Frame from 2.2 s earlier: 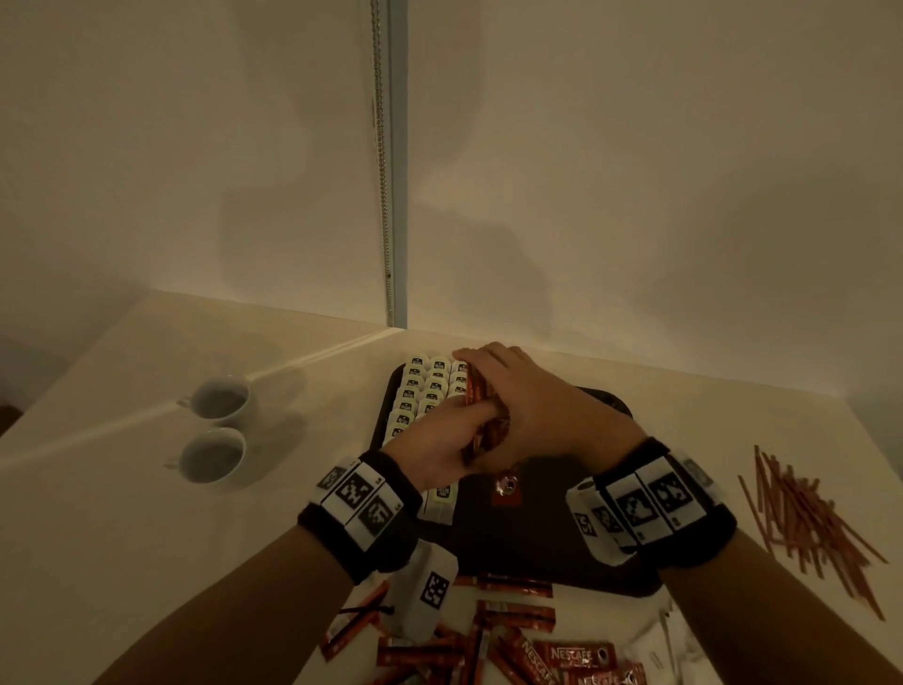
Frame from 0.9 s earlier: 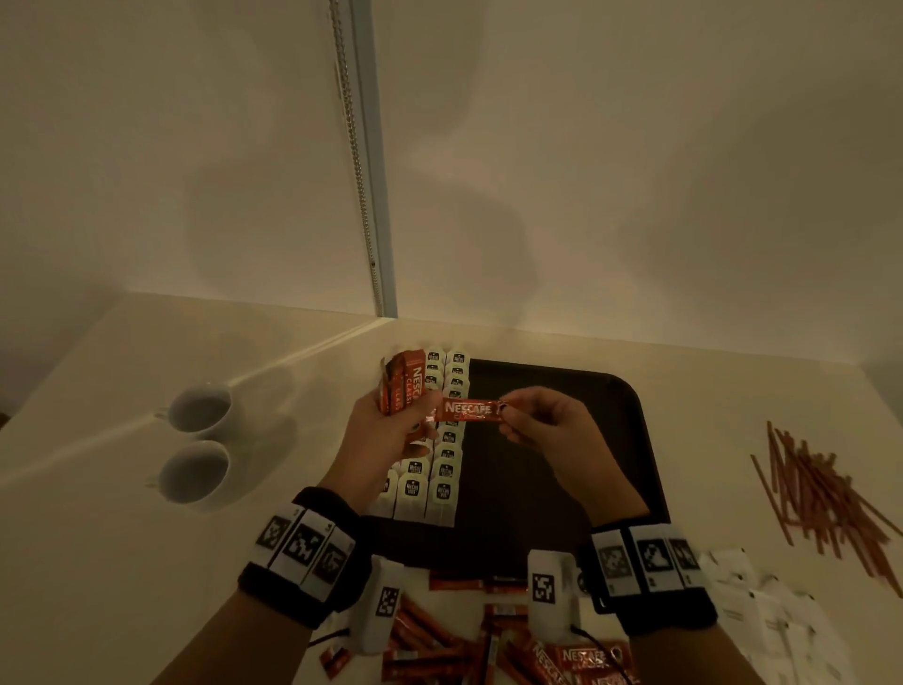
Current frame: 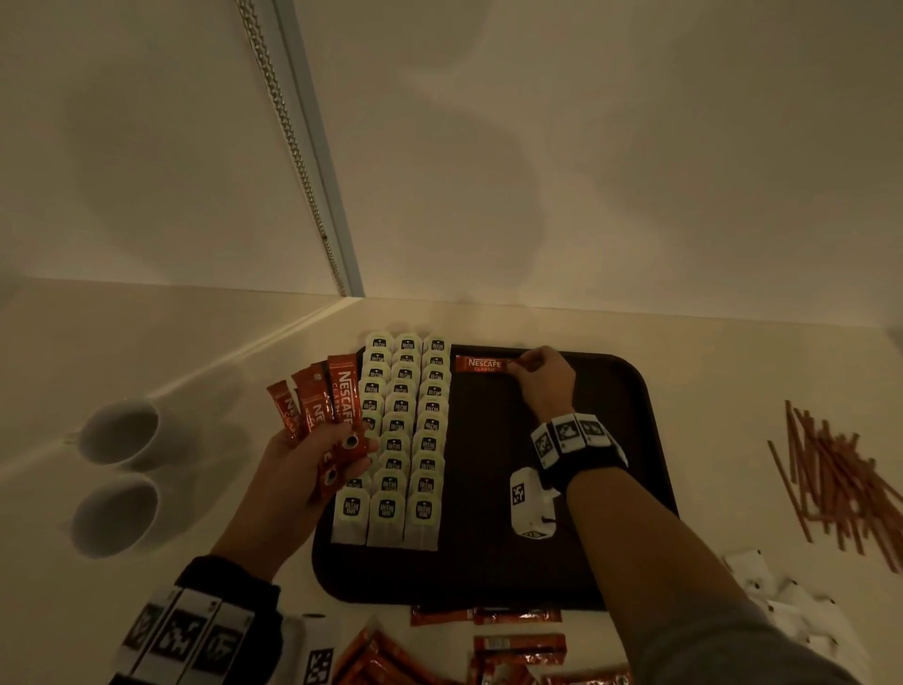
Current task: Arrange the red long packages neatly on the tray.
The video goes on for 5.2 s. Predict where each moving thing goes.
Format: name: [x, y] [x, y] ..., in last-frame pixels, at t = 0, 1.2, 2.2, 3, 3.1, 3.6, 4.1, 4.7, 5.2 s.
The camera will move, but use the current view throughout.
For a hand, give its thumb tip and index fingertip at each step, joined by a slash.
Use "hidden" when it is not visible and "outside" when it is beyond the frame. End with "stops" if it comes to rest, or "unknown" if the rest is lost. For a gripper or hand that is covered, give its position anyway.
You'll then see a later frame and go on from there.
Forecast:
bunch of red Nescafe sachets: [325, 407] [339, 399] [302, 418] [301, 418] [303, 418] [342, 394] [334, 392] [339, 395] [307, 416]
red Nescafe sachet: hidden [399, 395] [500, 381] [482, 368] [482, 370] [479, 374] hidden hidden [484, 370]
red Nescafe sachet: hidden hidden hidden hidden hidden hidden [403, 399] [420, 410] [493, 392]
left hand: [347, 419]/[357, 410] [377, 395]/[384, 400] [339, 417]/[337, 425] [337, 436]/[334, 429] [333, 438]/[331, 434] [363, 392]/[372, 386] [378, 390]/[379, 383] [390, 412]/[393, 403] [337, 427]/[345, 425]
right hand: [511, 363]/[524, 359] [439, 406]/[430, 391] [528, 384]/[527, 372] [509, 367]/[515, 359] [508, 367]/[516, 359] [497, 355]/[505, 351] [429, 397]/[419, 386] [453, 402]/[448, 387] [521, 394]/[523, 385]

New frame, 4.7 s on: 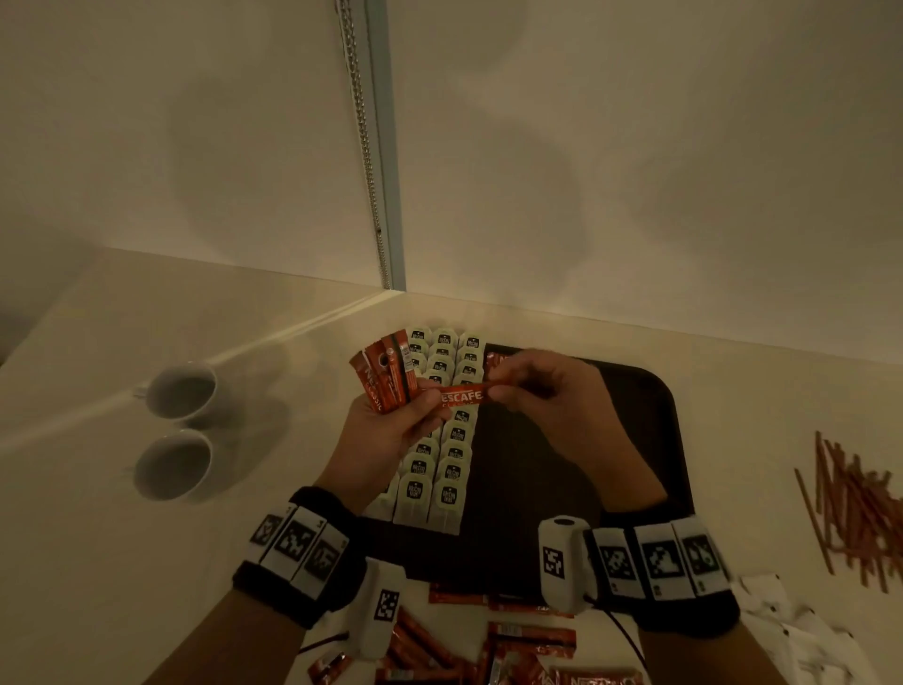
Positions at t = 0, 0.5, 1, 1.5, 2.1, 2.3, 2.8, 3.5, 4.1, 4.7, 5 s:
bunch of red Nescafe sachets: [388, 374] [355, 392] [353, 394] [367, 400] [412, 368] [361, 374] [373, 378] [383, 387] [379, 398] [397, 390] [416, 376]
red Nescafe sachet: [463, 394] [523, 391] [517, 377] stops
red Nescafe sachet: hidden hidden hidden hidden [437, 364] [429, 397] [458, 392] [503, 393] [515, 385] stops
left hand: [432, 395]/[436, 386] [380, 405]/[388, 404] [375, 411]/[382, 406] [382, 413]/[395, 411] [432, 375]/[437, 378] [380, 357]/[401, 384] [426, 390]/[406, 394] [430, 398]/[405, 415] [392, 398]/[405, 401] [410, 395]/[420, 395] [445, 384]/[441, 384]
right hand: [493, 390]/[491, 375] [551, 396]/[553, 387] [542, 379]/[544, 370] [538, 380]/[547, 371] [433, 410]/[443, 394] [465, 395]/[464, 391] [462, 391]/[459, 364] [531, 402]/[528, 392] [538, 388]/[544, 377] [540, 385]/[550, 375] [490, 351]/[490, 340]

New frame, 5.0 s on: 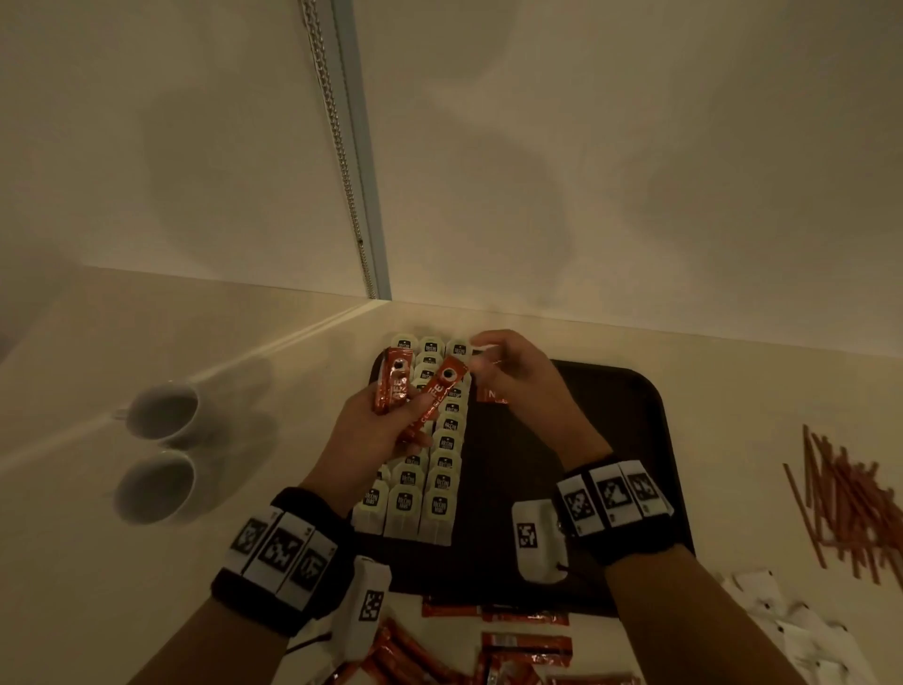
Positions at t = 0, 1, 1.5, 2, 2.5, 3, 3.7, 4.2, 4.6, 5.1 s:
bunch of red Nescafe sachets: [398, 387] [380, 385] [353, 410] [347, 410] [367, 403] hidden hidden hidden hidden hidden
red Nescafe sachet: [437, 388] [434, 417] [511, 410] [503, 394] [503, 396] hidden hidden [503, 395] stops
red Nescafe sachet: hidden hidden hidden hidden hidden [414, 406] [416, 411] [506, 416] [505, 401] [500, 408]
red Nescafe sachet: hidden hidden hidden hidden hidden [360, 367] [346, 367] [327, 405] [327, 403] [336, 405]
left hand: [427, 394]/[424, 393] [410, 396]/[405, 392] [374, 413]/[381, 432] [368, 410]/[378, 422] [373, 417]/[388, 408] [374, 382]/[389, 384] [395, 399]/[361, 405] [348, 428]/[344, 443] [345, 429]/[342, 440] [339, 428]/[346, 436]
right hand: [472, 358]/[472, 348] [460, 426]/[452, 415] [530, 412]/[534, 402] [521, 397]/[530, 385] [521, 394]/[532, 384] [445, 398]/[443, 391] [447, 418]/[439, 405] [530, 419]/[535, 409] [524, 403]/[532, 392] [514, 408]/[525, 395]

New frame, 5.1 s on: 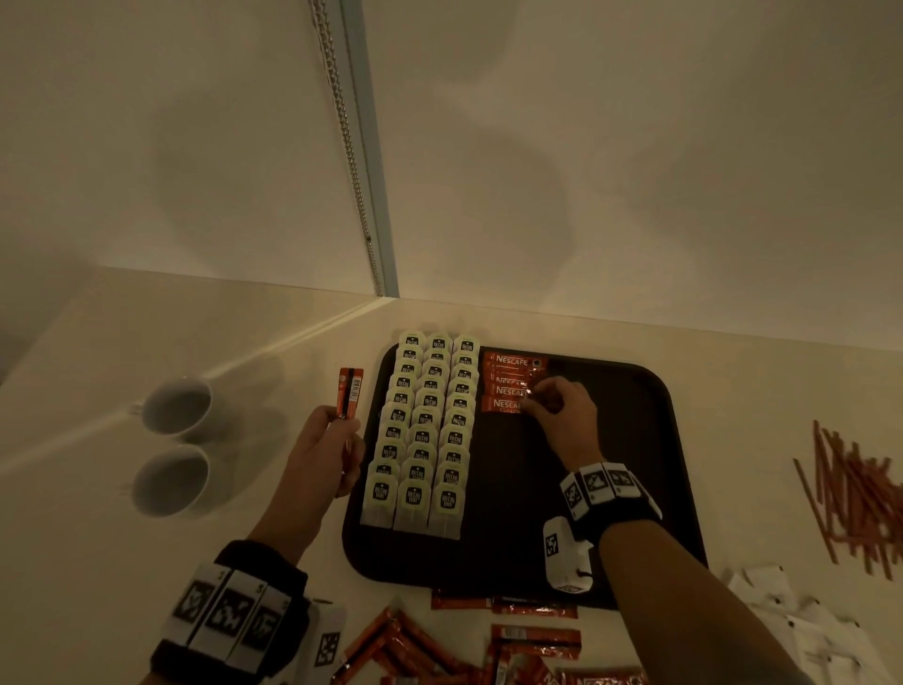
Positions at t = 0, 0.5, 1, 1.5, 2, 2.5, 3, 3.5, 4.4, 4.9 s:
red Nescafe sachet: [348, 400] [350, 398] [399, 402] [435, 401] [455, 425] [460, 419] [454, 417] [504, 418] [512, 405] [513, 417]
left hand: [352, 422]/[358, 430] [355, 422]/[361, 432] [388, 428]/[385, 428] [424, 419]/[436, 391] [446, 425]/[440, 408] [442, 423]/[456, 402] [434, 418]/[439, 395] [427, 445]/[425, 418] [262, 566]/[281, 555] [238, 629]/[260, 618]
right hand: [523, 403]/[534, 391] [521, 406]/[526, 389] [519, 408]/[527, 388] [466, 396]/[450, 380] [453, 410]/[459, 394] [472, 400]/[466, 393] [484, 418]/[480, 405] [531, 431]/[530, 420] [533, 407]/[539, 395] [493, 562]/[476, 550]

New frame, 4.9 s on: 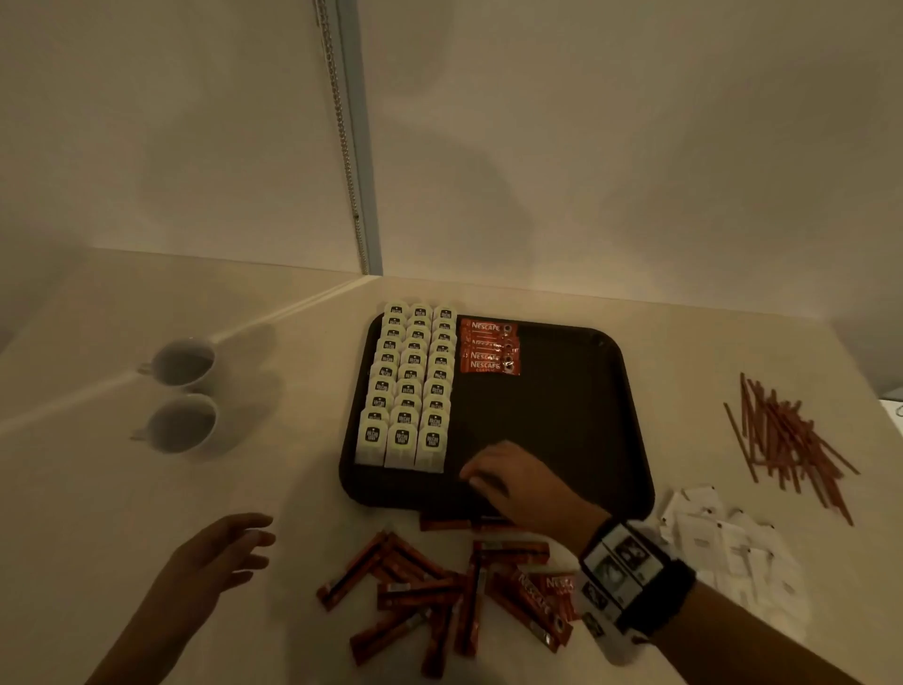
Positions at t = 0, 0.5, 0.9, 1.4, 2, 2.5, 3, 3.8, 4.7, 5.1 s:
bunch of red Nescafe sachets: [525, 586] [525, 586] [534, 585] [526, 563] [505, 550] [524, 460] [515, 416] [454, 365] [420, 362] [407, 339]
red Nescafe sachet: hidden hidden hidden hidden hidden hidden hidden hidden [453, 372] [497, 361]
left hand: [252, 538]/[271, 530] [206, 612]/[231, 602] [197, 615]/[223, 605] [209, 607]/[235, 597] [211, 601]/[235, 594] [402, 532]/[404, 474] [543, 469]/[536, 460] [464, 362]/[477, 358] [439, 349]/[443, 341] [442, 341]/[438, 340]
right hand: [473, 478]/[458, 472] [434, 598]/[435, 545] [472, 618]/[479, 525] [491, 578]/[493, 521] [475, 566]/[473, 538] [511, 433]/[495, 441] [523, 369]/[498, 377] [464, 357]/[455, 353] [471, 373]/[469, 370] [482, 366]/[483, 346]

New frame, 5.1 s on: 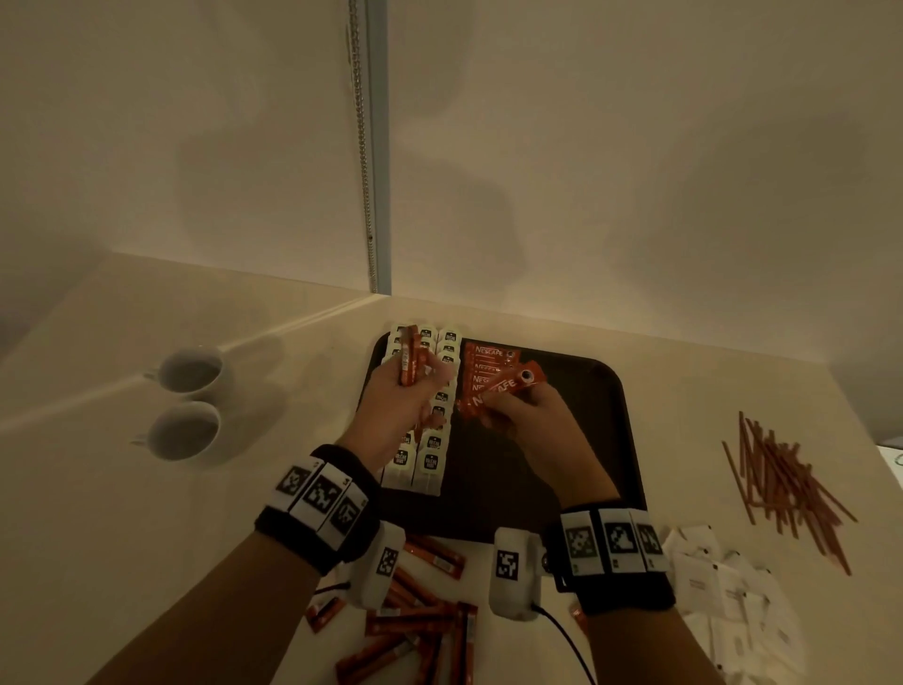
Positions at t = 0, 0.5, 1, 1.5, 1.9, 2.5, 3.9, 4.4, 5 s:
bunch of red Nescafe sachets: [413, 362] [438, 353] [408, 371] [355, 374] [354, 377] [369, 382] [386, 366] [395, 378] [392, 389]
red Nescafe sachet: [501, 388] [476, 386] [455, 399] [492, 412] [487, 395] [486, 402] hidden hidden hidden
red Nescafe sachet: hidden hidden hidden hidden hidden hidden [435, 379] [448, 380] [446, 400]
left hand: [448, 366]/[445, 364] [467, 367]/[460, 362] [437, 377]/[435, 385] [372, 391]/[372, 386] [370, 391]/[373, 385] [383, 383]/[389, 379] [422, 370]/[419, 370] [426, 375]/[428, 381] [421, 384]/[426, 404]
right hand: [487, 393]/[489, 373] [495, 388]/[497, 375] [490, 411]/[477, 397] [515, 418]/[518, 407] [508, 399]/[511, 388] [497, 405]/[502, 392] [452, 380]/[443, 372] [471, 362]/[471, 354] [472, 392]/[473, 388]

